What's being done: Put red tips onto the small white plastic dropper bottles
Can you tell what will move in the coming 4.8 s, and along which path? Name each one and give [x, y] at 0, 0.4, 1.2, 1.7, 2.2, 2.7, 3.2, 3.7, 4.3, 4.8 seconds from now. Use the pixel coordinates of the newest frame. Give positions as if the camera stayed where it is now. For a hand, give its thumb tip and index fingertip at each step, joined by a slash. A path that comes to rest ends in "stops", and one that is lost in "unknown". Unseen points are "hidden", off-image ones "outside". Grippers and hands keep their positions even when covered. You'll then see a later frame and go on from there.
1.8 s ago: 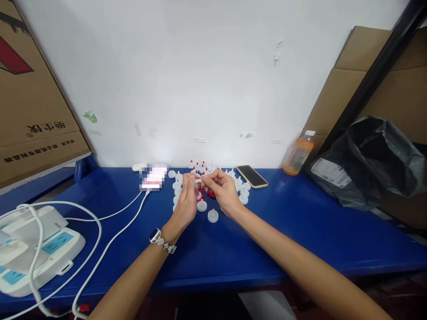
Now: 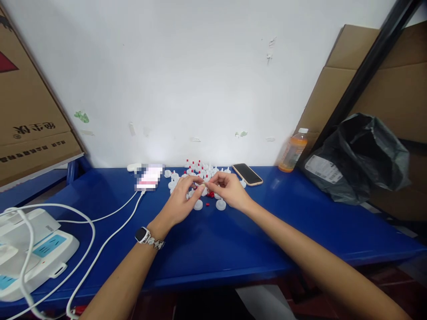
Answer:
white plastic dropper cap: [203, 189] [190, 179] [197, 180] [193, 181] [193, 165] [193, 171] [189, 172] [171, 176] [174, 169] [186, 167]
small red tip: [207, 204] [205, 207] [203, 178] [196, 179] [193, 168] [192, 163] hidden hidden hidden hidden
left hand: [202, 186]/[203, 183] [188, 177]/[195, 179] [194, 178]/[198, 181] [192, 177]/[199, 182] [185, 179]/[185, 180] [191, 187]/[190, 192] [190, 184]/[189, 190] [169, 189]/[171, 193] [173, 182]/[170, 174] [189, 168]/[187, 160]
right hand: [205, 185]/[208, 189] [205, 209]/[209, 207] [204, 177]/[208, 184] [197, 178]/[204, 186] [196, 158]/[199, 161] [194, 167]/[195, 168] [189, 167]/[192, 168] [168, 173]/[169, 172] [175, 166]/[178, 168] [188, 160]/[188, 163]

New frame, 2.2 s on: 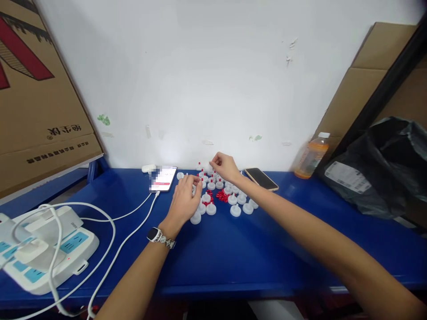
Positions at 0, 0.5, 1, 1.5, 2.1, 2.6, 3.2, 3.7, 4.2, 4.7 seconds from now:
white plastic dropper cap: [207, 168] [206, 174] [202, 174] [184, 178] [188, 171] [202, 168] [198, 174] [193, 177] hidden hidden
small red tip: [210, 171] [206, 166] hidden hidden hidden hidden [199, 164] hidden hidden hidden
left hand: [201, 182]/[201, 183] [207, 190]/[205, 195] [206, 188]/[205, 193] [184, 191]/[186, 195] [189, 185]/[186, 176] [205, 171]/[203, 163] [192, 180]/[191, 181] [189, 181]/[188, 181] [207, 181]/[207, 172] [205, 179]/[207, 174]
right hand: [211, 161]/[214, 164] [207, 170]/[208, 171] [202, 170]/[205, 171] [181, 174]/[182, 174] [190, 168]/[192, 170] [205, 163]/[204, 166] [201, 172]/[201, 173] [190, 174]/[192, 173] [211, 171]/[211, 177] [215, 201]/[214, 204]

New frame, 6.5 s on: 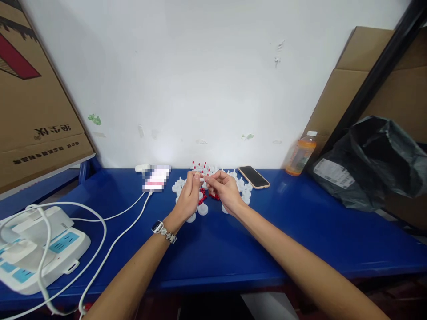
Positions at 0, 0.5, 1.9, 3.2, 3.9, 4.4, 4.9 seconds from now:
white plastic dropper cap: [203, 210] [203, 210] [198, 193] [196, 189] [197, 165] [190, 174] [190, 175]
small red tip: [205, 179] [197, 173] hidden hidden hidden hidden hidden
small red tip: hidden hidden hidden [200, 188] [203, 163] hidden hidden
left hand: [198, 174]/[202, 179] [190, 171]/[198, 173] [199, 185]/[196, 189] [185, 171]/[195, 183] [191, 177]/[185, 183] [200, 216]/[196, 214] [198, 213]/[198, 213]
right hand: [206, 176]/[213, 181] [197, 171]/[205, 175] [205, 196]/[206, 195] [200, 186]/[205, 190] [203, 162]/[206, 164] [191, 166]/[189, 168] [192, 168]/[190, 170]

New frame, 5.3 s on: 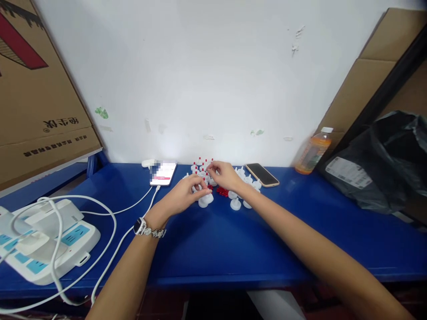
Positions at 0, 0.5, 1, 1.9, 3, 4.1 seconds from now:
white plastic dropper cap: [204, 200] [204, 189] [206, 191] [210, 180] [193, 163] hidden
small red tip: hidden hidden [207, 199] [216, 178] [196, 160] hidden
left hand: [212, 190]/[208, 194] [210, 179]/[207, 187] [210, 179]/[208, 178] [211, 175]/[212, 183] [193, 182]/[190, 188] [209, 187]/[209, 188]
right hand: [209, 170]/[207, 173] [210, 199]/[209, 199] [210, 202]/[210, 200] [217, 177]/[220, 179] [198, 160]/[199, 161] [218, 194]/[219, 197]

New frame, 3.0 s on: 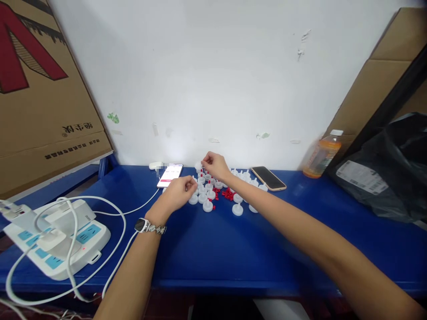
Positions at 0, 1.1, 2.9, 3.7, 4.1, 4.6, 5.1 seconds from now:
white plastic dropper cap: [207, 206] [218, 195] [216, 178] [198, 175] hidden hidden hidden
white plastic dropper cap: hidden hidden hidden [206, 199] [206, 190] [212, 192] [215, 192]
small red tip: hidden [222, 196] [219, 175] hidden hidden hidden hidden
left hand: [200, 185]/[196, 190] [215, 190]/[215, 191] unknown
right hand: [204, 163]/[205, 163] [224, 197]/[225, 200] [219, 174]/[223, 178] [200, 170]/[197, 171] [214, 184]/[212, 184] [216, 200]/[217, 199] [222, 192]/[224, 189]

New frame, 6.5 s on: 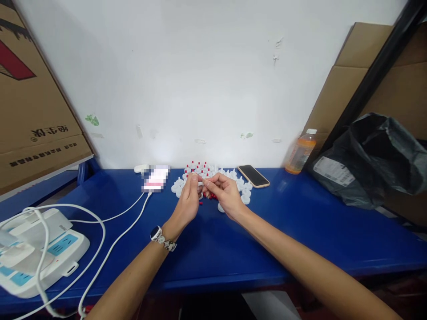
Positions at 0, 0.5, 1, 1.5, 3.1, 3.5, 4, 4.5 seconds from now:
white plastic dropper cap: [201, 184] [188, 167] [178, 177] hidden hidden hidden hidden hidden
white plastic dropper cap: [181, 208] [181, 208] [185, 209] [190, 199] [201, 184] stops
small red tip: [204, 181] [194, 167] hidden hidden hidden hidden hidden hidden
right hand: [204, 182]/[208, 186] [193, 167]/[196, 168] [181, 172]/[180, 174] [195, 179]/[192, 179] [207, 181]/[211, 184] [205, 183]/[211, 187] stops

